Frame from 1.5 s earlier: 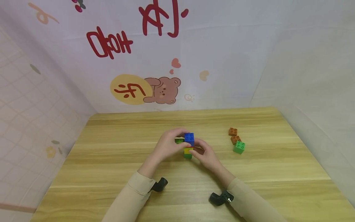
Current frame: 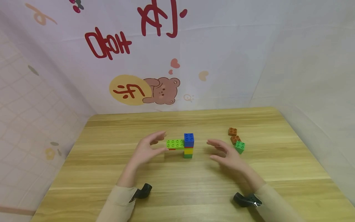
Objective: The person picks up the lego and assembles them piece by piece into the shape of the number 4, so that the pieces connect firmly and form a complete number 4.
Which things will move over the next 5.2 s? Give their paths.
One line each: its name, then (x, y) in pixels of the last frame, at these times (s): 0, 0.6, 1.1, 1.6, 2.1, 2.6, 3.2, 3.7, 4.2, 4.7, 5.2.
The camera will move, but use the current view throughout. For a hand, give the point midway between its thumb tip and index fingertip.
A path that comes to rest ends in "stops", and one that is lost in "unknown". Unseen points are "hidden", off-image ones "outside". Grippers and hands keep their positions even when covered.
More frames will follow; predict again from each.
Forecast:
green square lego brick: (240, 147) (240, 147) (239, 146) (240, 147) (236, 146) (222, 140) (208, 130) (191, 129) (174, 137) (169, 139) (170, 140)
right hand: (210, 149) (234, 144) (241, 145) (241, 146) (238, 146) (224, 139) (210, 129) (192, 129) (174, 137) (169, 139) (169, 140)

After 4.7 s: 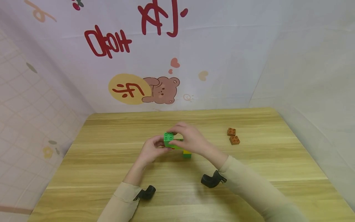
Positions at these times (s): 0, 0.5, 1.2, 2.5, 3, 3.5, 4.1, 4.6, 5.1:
right hand: (169, 139) (169, 139) (170, 140) (171, 140) (172, 140) (184, 136) (207, 138) (221, 142) (231, 141)

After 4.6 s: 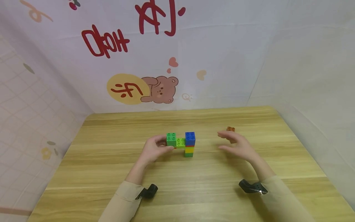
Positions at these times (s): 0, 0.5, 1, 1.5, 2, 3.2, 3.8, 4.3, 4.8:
brown square lego brick: (234, 139) (234, 139) (234, 139) (234, 139) (234, 140) (218, 138) (209, 132) (202, 131) (193, 133)
right hand: (220, 141) (230, 139) (234, 139) (234, 139) (234, 140) (218, 139) (209, 134) (202, 133) (193, 134)

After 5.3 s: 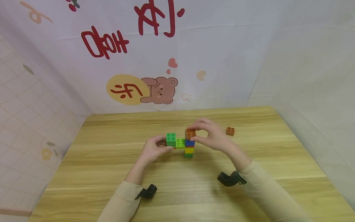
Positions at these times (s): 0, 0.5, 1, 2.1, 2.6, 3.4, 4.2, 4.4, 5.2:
right hand: (190, 135) (190, 136) (189, 136) (188, 136) (188, 136) (198, 136) (219, 136) (223, 135) (230, 131)

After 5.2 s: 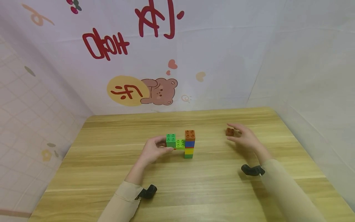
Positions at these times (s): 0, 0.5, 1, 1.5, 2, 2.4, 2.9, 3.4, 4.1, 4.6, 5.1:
brown square lego brick: (230, 132) (230, 132) (229, 132) (223, 131) (212, 128) (200, 124) (185, 125) (176, 132) (171, 134) stops
right hand: (229, 131) (230, 131) (231, 132) (224, 132) (212, 128) (201, 124) (185, 127) (175, 133) (169, 136) stops

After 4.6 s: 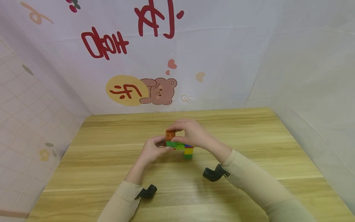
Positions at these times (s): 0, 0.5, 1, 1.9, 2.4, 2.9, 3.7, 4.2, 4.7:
brown square lego brick: (170, 135) (171, 135) (171, 136) (172, 135) (172, 136) (172, 136) (171, 136) (173, 131) (176, 131)
right hand: (168, 137) (169, 137) (170, 137) (171, 137) (184, 132) (197, 136) (194, 142) (196, 141) (197, 141)

